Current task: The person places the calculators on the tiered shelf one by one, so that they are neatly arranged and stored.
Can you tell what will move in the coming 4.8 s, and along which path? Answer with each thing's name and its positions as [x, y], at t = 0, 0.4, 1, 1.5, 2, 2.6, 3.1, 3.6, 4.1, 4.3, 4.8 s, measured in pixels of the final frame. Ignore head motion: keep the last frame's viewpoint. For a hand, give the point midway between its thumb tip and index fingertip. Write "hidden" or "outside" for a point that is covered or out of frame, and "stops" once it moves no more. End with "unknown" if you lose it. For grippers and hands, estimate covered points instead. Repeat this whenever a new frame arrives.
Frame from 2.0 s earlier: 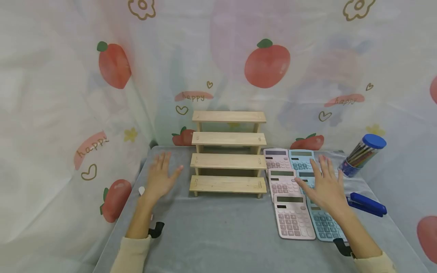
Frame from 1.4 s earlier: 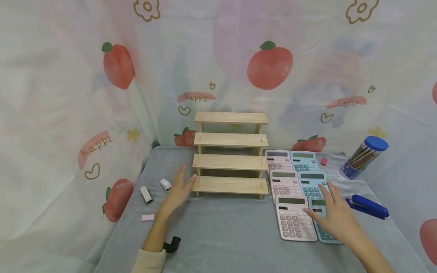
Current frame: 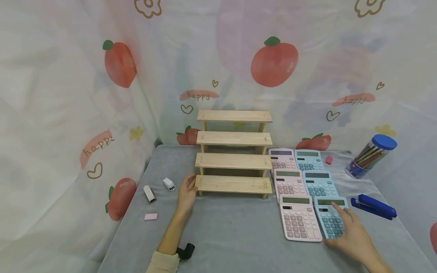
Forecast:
light blue calculator: [335, 218] [334, 202] [302, 169] [270, 143] [245, 123] [222, 111] [218, 110] stops
right hand: [332, 224] [331, 208] [299, 176] [268, 150] [241, 130] [216, 116] [213, 112] [235, 131] [270, 167] [281, 182] [294, 215]

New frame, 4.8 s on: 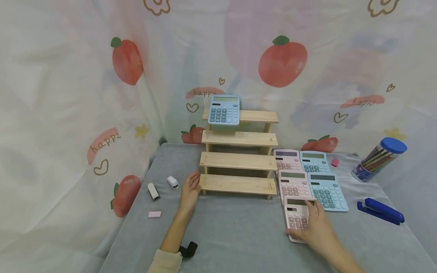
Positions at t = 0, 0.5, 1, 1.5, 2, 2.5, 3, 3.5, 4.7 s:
pink calculator: [305, 220] [304, 219] [304, 208] [306, 167] [284, 129] [258, 109] stops
right hand: [299, 217] [298, 225] [301, 214] [301, 172] [279, 132] [254, 112] [250, 109] [269, 116] [324, 194]

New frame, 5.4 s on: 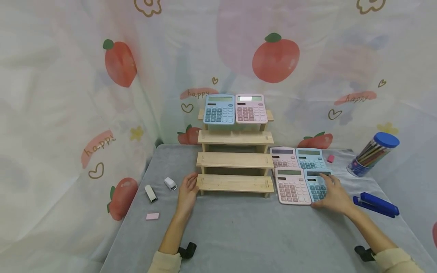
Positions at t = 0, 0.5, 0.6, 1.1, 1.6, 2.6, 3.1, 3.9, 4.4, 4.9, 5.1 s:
light blue calculator: [322, 187] [319, 179] [316, 175] [287, 161] [258, 151] [226, 140] [220, 134] stops
right hand: [319, 192] [317, 182] [313, 179] [285, 167] [256, 157] [218, 142] [211, 138] [259, 164] [288, 185] [288, 191] [289, 189]

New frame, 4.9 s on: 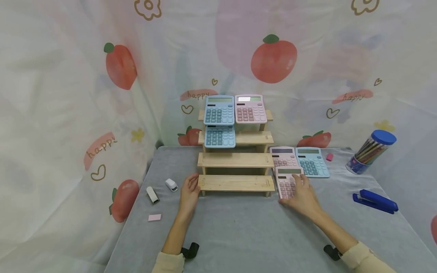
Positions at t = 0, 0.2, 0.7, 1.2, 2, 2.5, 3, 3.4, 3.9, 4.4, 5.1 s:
pink calculator: [292, 184] [292, 184] [294, 171] [285, 161] [269, 146] [254, 143] [251, 136] stops
right hand: [289, 189] [290, 188] [294, 177] [285, 166] [266, 151] [252, 147] [245, 140] [251, 140] [283, 146] [305, 159] [309, 165]

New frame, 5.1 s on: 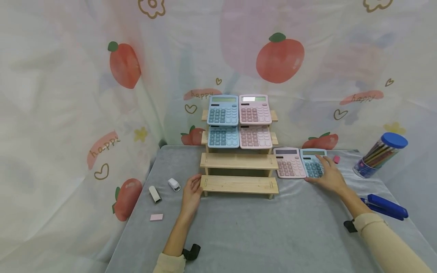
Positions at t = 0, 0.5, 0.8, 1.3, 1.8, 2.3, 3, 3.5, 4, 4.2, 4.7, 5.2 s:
light blue calculator: [317, 164] [318, 164] [318, 161] [318, 160] [304, 163] [288, 163] [274, 170] [250, 173] [236, 170] [232, 167] [226, 161] [222, 159]
right hand: [314, 168] [317, 167] [318, 166] [317, 166] [305, 169] [289, 170] [274, 180] [250, 183] [236, 179] [230, 174] [220, 167] [223, 164]

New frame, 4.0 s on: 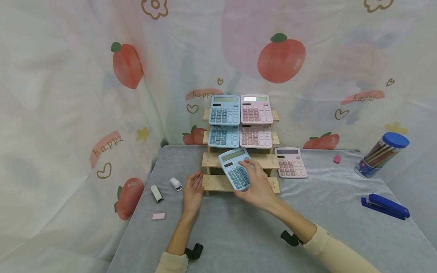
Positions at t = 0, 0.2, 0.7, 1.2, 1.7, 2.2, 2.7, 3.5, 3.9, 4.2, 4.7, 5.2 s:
light blue calculator: [238, 169] [233, 166] [228, 161] [224, 159] stops
pink calculator: [291, 163] [291, 163] [291, 163] [291, 163] [291, 163] [291, 163] [291, 163] [290, 162] [290, 162] [292, 162] [297, 161] [278, 167]
right hand: [237, 178] [232, 173] [221, 166] [225, 164] [255, 158] [291, 151] [298, 164] [290, 167] [289, 165] [293, 165] [298, 167] [280, 175]

